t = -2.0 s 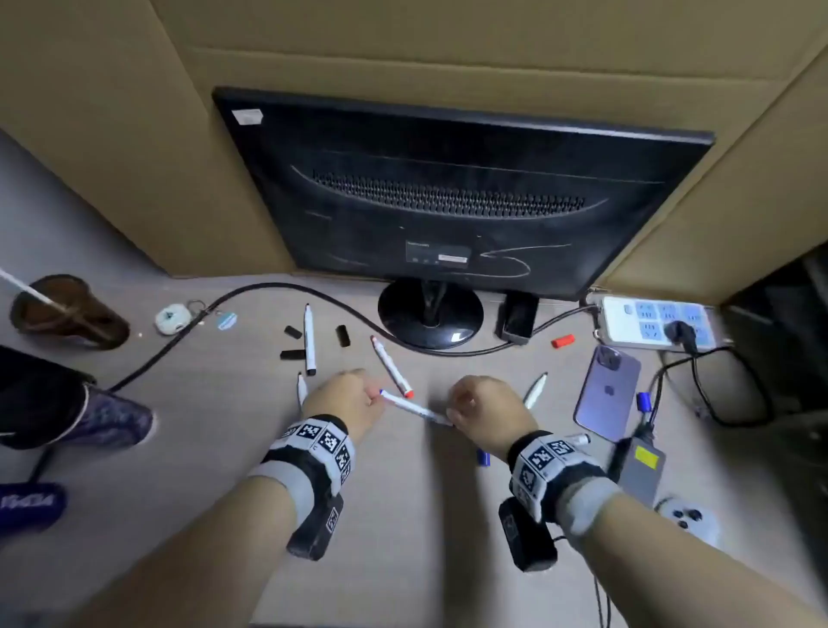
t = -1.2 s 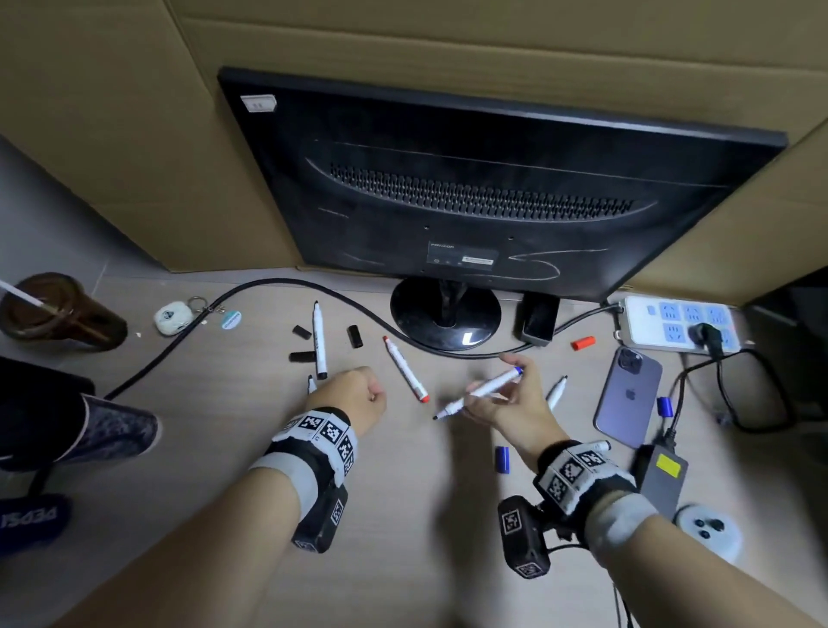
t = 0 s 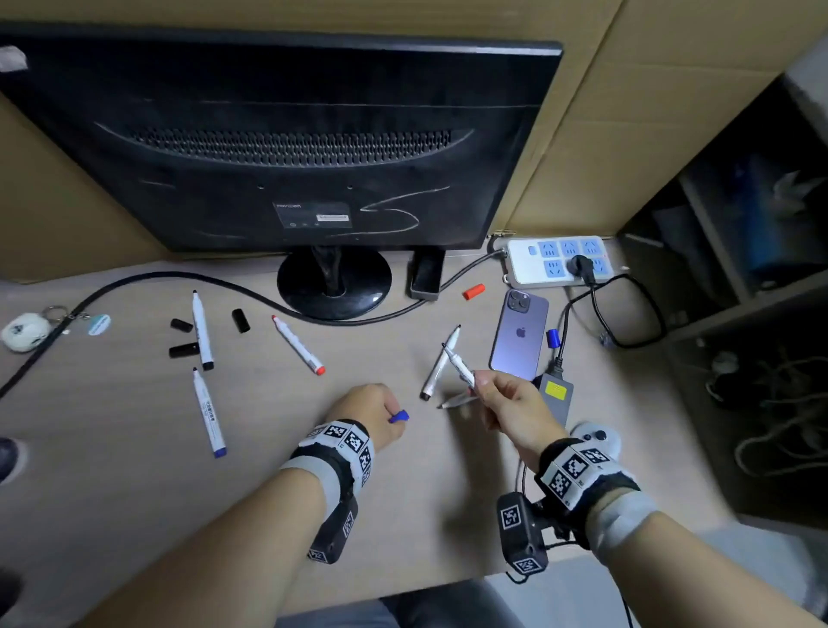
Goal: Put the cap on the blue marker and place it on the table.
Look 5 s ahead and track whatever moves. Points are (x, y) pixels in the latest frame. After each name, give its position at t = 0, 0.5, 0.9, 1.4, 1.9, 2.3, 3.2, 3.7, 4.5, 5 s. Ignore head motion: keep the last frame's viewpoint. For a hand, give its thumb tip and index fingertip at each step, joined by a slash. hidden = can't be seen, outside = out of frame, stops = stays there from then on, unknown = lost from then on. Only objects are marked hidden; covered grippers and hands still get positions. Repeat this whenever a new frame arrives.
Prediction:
white marker with blue end: (464, 370) (414, 355) (388, 392) (383, 401) (379, 390) (375, 385) (467, 424) (547, 394) (605, 384) (601, 370)
blue marker cap: (399, 417) (349, 392) (325, 394) (338, 402) (344, 391) (334, 380) (346, 406) hidden hidden hidden
blue marker cap: (552, 338) (552, 338) (552, 338) (552, 338) (552, 338) (552, 338) (552, 338) (552, 338) (557, 332) (545, 321)
left hand: (403, 422)/(394, 419) (348, 403)/(353, 385) (327, 408)/(328, 395) (342, 418)/(349, 403) (348, 399)/(355, 392) (340, 389)/(347, 382) (348, 411)/(344, 403) (454, 354)/(457, 355) (563, 340)/(558, 331) (547, 329)/(552, 320)
right hand: (482, 379)/(469, 391) (429, 368)/(423, 367) (394, 400)/(389, 391) (385, 406)/(381, 397) (384, 390)/(383, 392) (383, 386)/(380, 386) (461, 433)/(465, 420) (539, 402)/(545, 391) (599, 387)/(607, 379) (595, 376)/(603, 365)

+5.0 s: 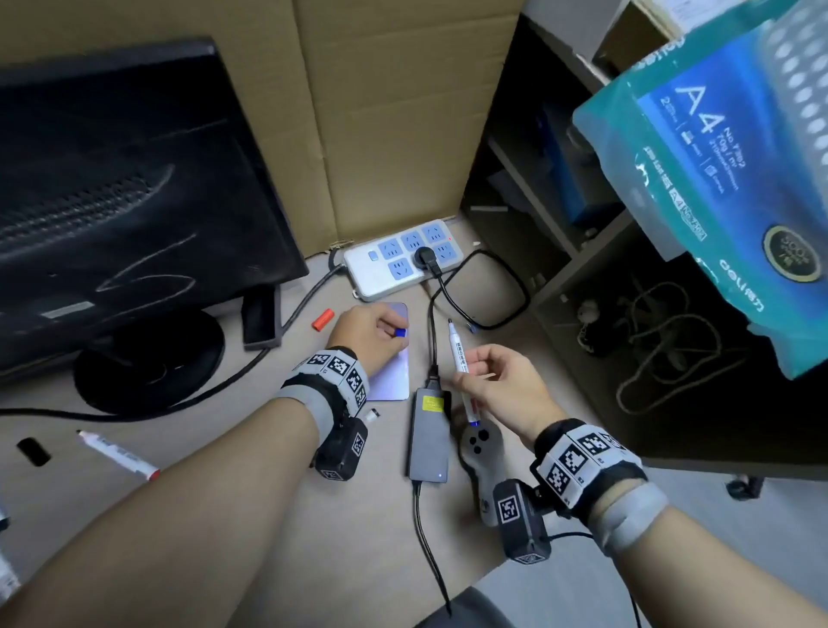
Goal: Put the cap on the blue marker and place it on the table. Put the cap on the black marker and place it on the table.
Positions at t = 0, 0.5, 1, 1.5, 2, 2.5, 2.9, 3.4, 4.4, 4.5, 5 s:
white marker with blue end: (462, 370) (226, 401) (130, 478) (120, 476) (139, 460) (118, 471) (234, 499) (241, 488) stops
blue marker cap: (400, 333) (145, 416) (28, 514) (51, 502) (78, 482) (77, 481) (205, 447) (227, 433) stops
white marker with black end: (301, 402) (301, 402) (301, 402) (301, 402) (301, 402) (301, 402) (301, 402) (301, 402) (169, 446) (125, 453) (102, 445)
left hand: (403, 341)/(406, 330) (143, 428)/(158, 414) (39, 523)/(42, 514) (57, 516)/(73, 488) (83, 489)/(87, 480) (81, 490)/(87, 464) (124, 517)/(123, 526) (138, 511)/(128, 526) (32, 511)/(31, 524) outside (2, 456)/(12, 430)
right hand: (457, 379)/(462, 366) (237, 401)/(228, 399) (138, 479)/(125, 472) (130, 474)/(116, 468) (155, 450)/(172, 471) (142, 468)/(145, 486) (222, 483)/(232, 481) (255, 428)/(273, 415) (162, 455)/(150, 454) (122, 463)/(114, 472) (94, 454)/(111, 449)

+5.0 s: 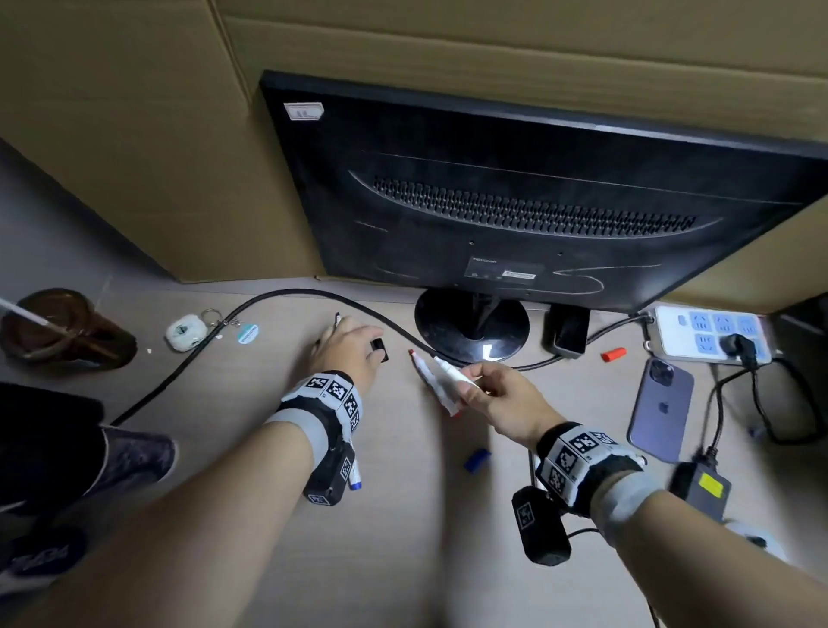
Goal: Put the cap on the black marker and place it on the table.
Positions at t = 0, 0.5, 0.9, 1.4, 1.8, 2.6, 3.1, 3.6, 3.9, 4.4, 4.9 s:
white marker with black end: (459, 378) (487, 381) (486, 392) (509, 442) (538, 453) (638, 466) (586, 449) (555, 460) (551, 472) stops
black marker cap: (379, 348) (386, 354) (397, 367) (428, 389) (472, 408) (594, 399) (561, 385) (542, 408) stops
white marker with black end: (677, 528) (677, 528) (677, 528) (677, 528) (677, 528) (677, 528) (677, 528) (677, 528) (677, 528) (657, 501) (674, 501)
left hand: (378, 348)/(382, 331) (389, 361)/(399, 353) (391, 365)/(391, 356) (423, 386)/(418, 378) (470, 406)/(463, 398) (465, 416)/(475, 409) (460, 421)/(451, 423) (459, 447)/(453, 451) (463, 444)/(455, 448) (465, 454)/(458, 457) (471, 460)/(464, 449)
right hand: (457, 383)/(458, 383) (485, 387)/(485, 385) (481, 396)/(481, 392) (502, 433)/(493, 422) (518, 436)/(508, 429) (598, 384)/(615, 425) (564, 415)/(559, 404) (534, 436)/(545, 433) (603, 422)/(593, 417) (598, 474)/(604, 472) (590, 441)/(577, 452)

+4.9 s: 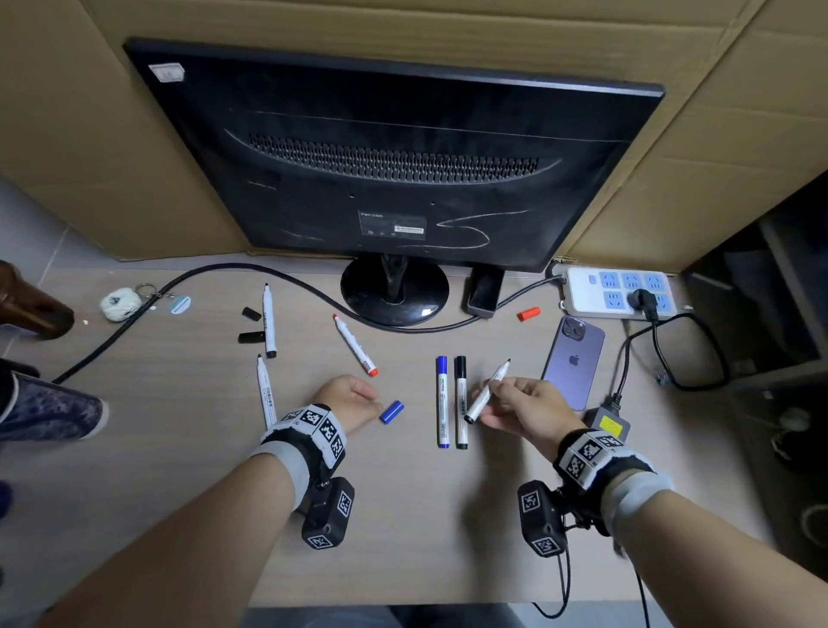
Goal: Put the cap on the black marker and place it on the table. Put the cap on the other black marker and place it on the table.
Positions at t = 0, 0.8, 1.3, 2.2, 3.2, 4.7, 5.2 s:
white marker with black end: (486, 391) (289, 283) (285, 273) (263, 338) (305, 441) (476, 434) (426, 423)
small black marker cap: (251, 313) (251, 313) (252, 317) hidden (342, 384) (487, 381) (468, 377)
left hand: (383, 409)/(378, 399) (243, 340)/(250, 322) (257, 323)/(260, 316) (250, 338)/(259, 333) (341, 397)/(353, 374) (336, 418)/(346, 408) (316, 378)/(304, 403)
right hand: (491, 385)/(479, 396) (370, 337)/(380, 338) (370, 337)/(376, 336) (359, 351)/(361, 358) (374, 394)/(364, 385) (485, 420)/(490, 400) (450, 364)/(452, 359)

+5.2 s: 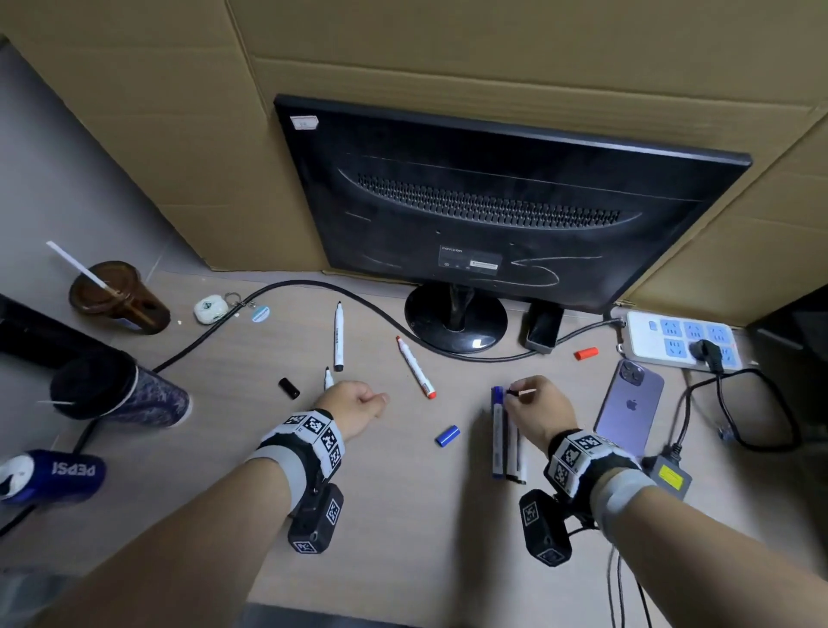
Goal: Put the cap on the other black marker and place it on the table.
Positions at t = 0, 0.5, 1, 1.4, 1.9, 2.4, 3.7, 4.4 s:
black marker cap: (288, 387) (278, 380) (273, 373) (295, 369) (351, 394) (363, 418) (472, 401) hidden
white marker with black end: (339, 337) (339, 337) (345, 331) (382, 333) (414, 375) (416, 408) (474, 443) (485, 451)
white marker with blue end: (329, 379) (329, 379) (329, 379) (329, 379) (329, 379) (329, 379) (329, 379) (332, 407)
left hand: (385, 396)/(374, 418) (292, 375)/(281, 403) (296, 386)/(283, 392) (309, 381)/(310, 366) (359, 405)/(360, 387) (374, 426)/(377, 407) (367, 394)/(357, 410) (337, 399)/(324, 404)
right hand: (511, 397)/(513, 392) (357, 357)/(364, 366) (344, 359)/(352, 362) (383, 360)/(380, 367) (430, 367)/(430, 393) (418, 406)/(428, 403) (476, 435)/(483, 449) (458, 432)/(450, 413)

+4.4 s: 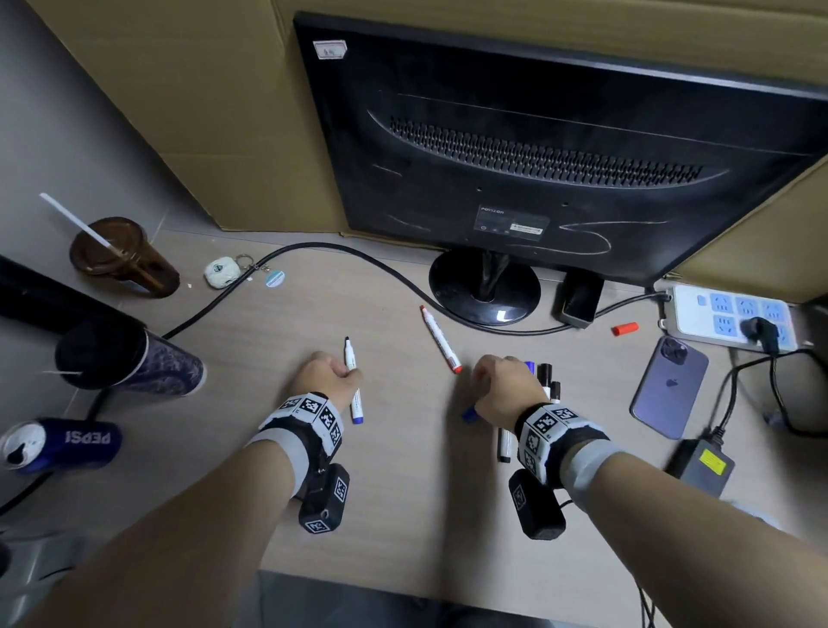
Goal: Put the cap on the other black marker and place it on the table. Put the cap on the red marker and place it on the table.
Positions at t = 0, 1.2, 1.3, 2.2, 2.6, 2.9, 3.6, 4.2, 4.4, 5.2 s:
blue marker cap: (470, 414) (493, 336) (498, 334) (488, 342) (488, 349) (491, 351) (499, 363) (504, 372) stops
white marker with blue end: (352, 379) (412, 347) (418, 348) (440, 352) (447, 351) (452, 354) (493, 411) (501, 414) stops
white marker with red end: (441, 339) (441, 339) (441, 339) (441, 339) (441, 339) (441, 339) (441, 339) (441, 339) (438, 340) (480, 344)
left hand: (356, 371)/(344, 376) (404, 355)/(410, 378) (408, 356)/(415, 378) (429, 354)/(439, 366) (448, 356)/(452, 367) (457, 355)/(462, 371) (430, 372)/(434, 385) (448, 333)/(432, 358) (452, 334)/(436, 355) (495, 341)/(503, 344)
right hand: (486, 408)/(476, 388) (500, 331)/(493, 325) (502, 333)/(499, 327) (493, 340)/(493, 338) (482, 360)/(483, 350) (485, 360)/(487, 356) (491, 371)/(504, 362) (509, 350)/(519, 349) (559, 348)/(563, 352) (608, 351)/(607, 342)

